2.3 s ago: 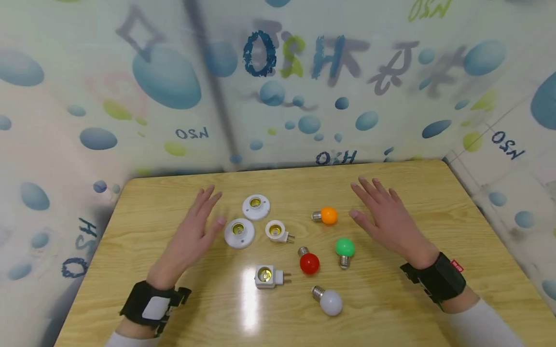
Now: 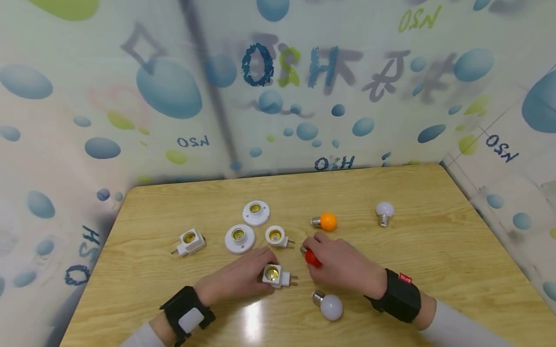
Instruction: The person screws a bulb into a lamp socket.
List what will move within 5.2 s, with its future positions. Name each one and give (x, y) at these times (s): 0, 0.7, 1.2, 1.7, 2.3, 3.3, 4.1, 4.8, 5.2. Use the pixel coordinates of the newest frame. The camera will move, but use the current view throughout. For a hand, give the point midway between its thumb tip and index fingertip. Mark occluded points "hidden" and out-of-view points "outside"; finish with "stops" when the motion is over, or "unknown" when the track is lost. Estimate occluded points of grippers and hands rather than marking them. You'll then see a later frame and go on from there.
square white plug-in socket: (275, 277) (291, 258) (292, 262) (292, 263) (292, 264) (292, 261) (292, 265) stops
red bulb: (311, 256) (328, 233) (299, 244) (295, 253) (292, 255) (292, 253) (292, 257) stops
left hand: (271, 281) (285, 263) (286, 265) (288, 262) (288, 260) (286, 262) (291, 260) (286, 263) (291, 258)
right hand: (301, 259) (318, 235) (292, 245) (290, 257) (286, 257) stops

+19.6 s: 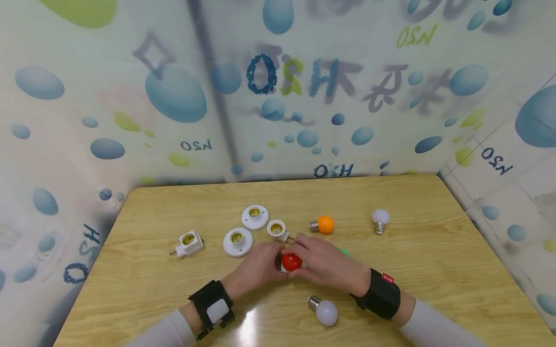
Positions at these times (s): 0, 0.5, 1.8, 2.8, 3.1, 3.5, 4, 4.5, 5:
square white plug-in socket: (290, 269) (290, 269) (290, 268) (303, 242) (317, 219) (323, 204) (327, 201) stops
red bulb: (291, 261) (291, 261) (291, 261) (309, 232) (323, 207) (327, 193) stops
left hand: (289, 266) (289, 266) (289, 267) (271, 247) (262, 243) (253, 237) (252, 238) (250, 237) (247, 233)
right hand: (282, 268) (281, 267) (283, 263) (300, 235) (316, 207) (320, 192) (322, 189) (323, 190) (304, 207)

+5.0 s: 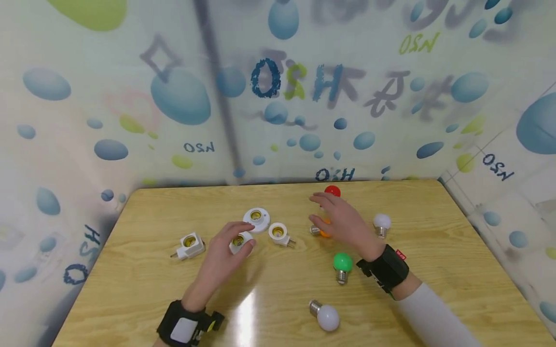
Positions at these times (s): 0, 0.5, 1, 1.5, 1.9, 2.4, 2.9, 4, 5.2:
round white plug-in socket: (279, 233) (279, 233) (278, 232) (277, 230) (276, 244) (283, 262) (285, 265) stops
green bulb: (342, 264) (328, 266) (317, 273) (317, 273) (317, 273) (317, 273) (317, 273) (317, 273) (325, 259)
left hand: (249, 235) (245, 234) (245, 234) (246, 236) (246, 238) (254, 242) (258, 245) (284, 264) (284, 270)
right hand: (306, 210) (276, 228) (272, 230) (269, 232) (268, 246) (276, 263) (279, 264) (339, 244) (314, 260)

